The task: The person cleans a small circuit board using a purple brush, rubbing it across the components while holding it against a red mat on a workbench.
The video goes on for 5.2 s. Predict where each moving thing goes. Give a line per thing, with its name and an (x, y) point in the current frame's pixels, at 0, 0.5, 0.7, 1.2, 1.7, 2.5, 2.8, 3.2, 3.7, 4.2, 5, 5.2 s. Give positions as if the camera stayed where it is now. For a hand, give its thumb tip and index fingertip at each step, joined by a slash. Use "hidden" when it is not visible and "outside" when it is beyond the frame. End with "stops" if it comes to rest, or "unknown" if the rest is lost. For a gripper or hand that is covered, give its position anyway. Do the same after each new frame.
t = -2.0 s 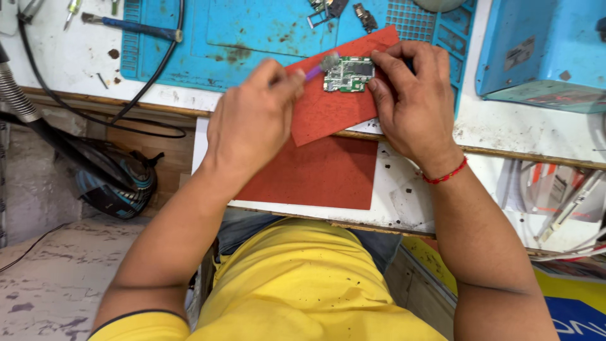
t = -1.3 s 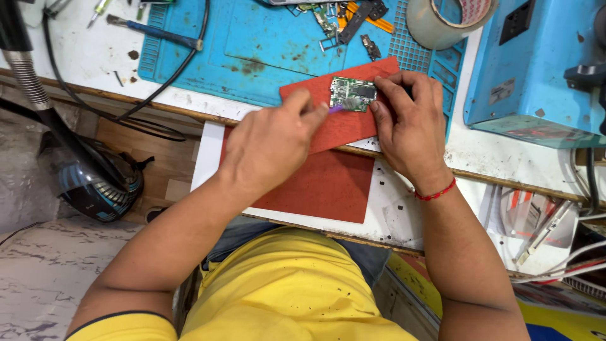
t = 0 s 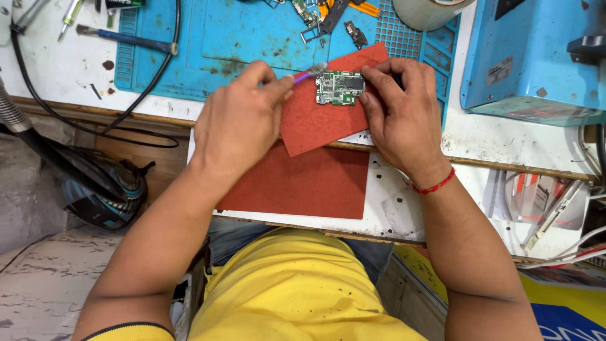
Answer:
purple toothbrush: (297, 79) (301, 89) (318, 107) (315, 99) (314, 102) (404, 138) (380, 147) (368, 125) (372, 122) (374, 119) (351, 127) (364, 122)
small green circuit board: (340, 88) (340, 88) (341, 84) (341, 85) (340, 89) (325, 97) (336, 98) hidden hidden hidden (345, 103) (345, 104)
left hand: (286, 92)/(294, 83) (285, 103)/(297, 94) (295, 120)/(310, 107) (292, 113)/(304, 101) (296, 115)/(301, 104) (328, 116)/(322, 62) (333, 123)/(330, 62) unknown
right hand: (362, 96)/(366, 71) (363, 96)/(366, 71) (365, 91)/(369, 72) (369, 95)/(369, 74) (369, 99)/(368, 79) (385, 176)/(380, 158) (384, 185)/(384, 150) (376, 162)/(365, 133) (382, 162)/(366, 130) (383, 159)/(372, 129) (377, 152)/(359, 119) (385, 148)/(369, 115)

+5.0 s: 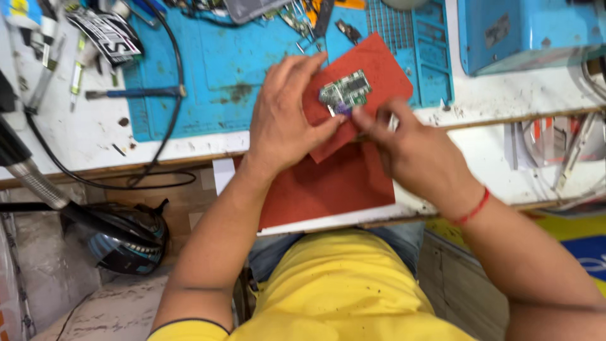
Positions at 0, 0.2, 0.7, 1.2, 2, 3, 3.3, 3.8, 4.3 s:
purple toothbrush: (355, 114) (367, 106) (350, 96) (376, 95) (359, 112) (383, 97) (375, 88) (352, 124) (355, 116)
left hand: (340, 116)/(323, 52) (342, 117)/(326, 56) (339, 120)/(328, 60) (337, 120)/(327, 61) (341, 119)/(325, 58) (343, 122)/(332, 85) (341, 118)/(329, 88) (340, 121)/(324, 90) (342, 125)/(323, 78)
right hand: (386, 132)/(361, 104) (393, 125)/(370, 98) (392, 125)/(360, 100) (394, 134)/(370, 106) (388, 132)/(363, 106) (404, 132)/(384, 106) (398, 129)/(377, 102) (390, 140)/(364, 112) (390, 139)/(361, 114)

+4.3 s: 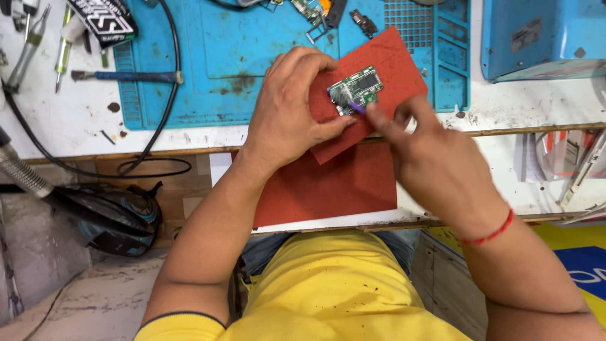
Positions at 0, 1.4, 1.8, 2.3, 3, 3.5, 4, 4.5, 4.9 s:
purple toothbrush: (363, 111) (358, 129) (373, 110) (388, 85) (380, 98) (386, 87) (379, 86) (377, 85) (373, 95)
small green circuit board: (355, 90) (346, 96) (346, 95) (350, 93) (351, 95) (349, 91) (347, 93) (349, 91) (346, 98)
left hand: (348, 119)/(333, 67) (343, 124)/(324, 86) (343, 124)/(326, 86) (344, 125)/(327, 90) (337, 124)/(320, 89) (336, 123)/(317, 88) (337, 121)/(318, 87) stops
right hand: (398, 138)/(370, 109) (398, 154)/(370, 114) (403, 142)/(383, 100) (409, 128)/(389, 89) (393, 138)/(375, 99) (398, 136)/(378, 99) (393, 132)/(375, 95) (400, 121)/(380, 86) (384, 139)/(368, 101)

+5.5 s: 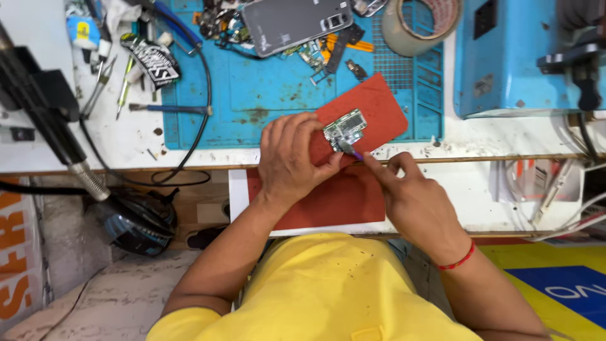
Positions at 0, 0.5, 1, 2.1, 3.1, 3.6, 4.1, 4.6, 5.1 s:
purple toothbrush: (360, 157) (337, 136) (369, 129) (351, 148) (364, 153) (345, 151) (350, 147) (369, 127) (372, 132)
right hand: (383, 183)/(361, 150) (364, 167)/(347, 136) (379, 164)/(367, 133) (374, 173)/(356, 141) (390, 184)/(367, 149) (379, 178)/(355, 144) (376, 169)/(357, 139) (384, 168)/(367, 133) (387, 165)/(371, 132)

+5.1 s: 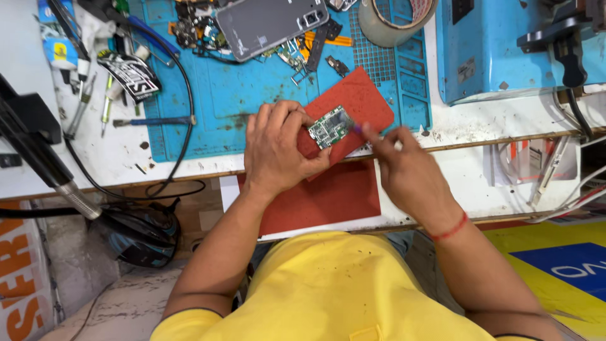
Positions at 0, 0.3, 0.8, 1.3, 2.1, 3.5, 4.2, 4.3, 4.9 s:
purple toothbrush: (361, 131) (359, 128) (353, 138) (348, 141) (334, 149) (346, 150) (334, 149) (354, 123) (355, 133)
left hand: (323, 151)/(308, 125) (325, 150)/(309, 124) (323, 151)/(309, 125) (325, 151)/(311, 124) (325, 153)/(310, 125) (324, 154)/(307, 113) (324, 153)/(308, 124) stops
right hand: (379, 162)/(360, 131) (378, 159)/(358, 128) (377, 163)/(355, 131) (372, 164)/(350, 132) (363, 170)/(342, 143) (366, 169)/(344, 142) (365, 165)/(341, 140) (369, 156)/(347, 129) (376, 158)/(356, 128)

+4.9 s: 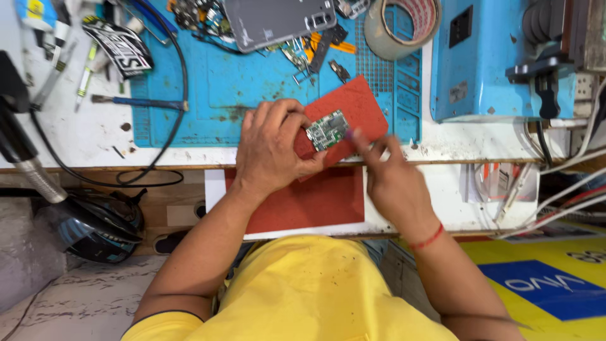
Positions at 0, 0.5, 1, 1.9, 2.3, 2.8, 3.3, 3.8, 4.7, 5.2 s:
purple toothbrush: (352, 135) (340, 130) (339, 141) (341, 148) (353, 130) (352, 130) (351, 124) (351, 130) (331, 144) (330, 143)
right hand: (370, 161)/(354, 130) (363, 160)/(346, 130) (372, 159)/(351, 131) (364, 170)/(347, 141) (373, 165)/(352, 133) (364, 164)/(348, 131) (366, 160)/(350, 129) (366, 158)/(349, 130) (355, 168)/(337, 140) (354, 163)/(336, 137)

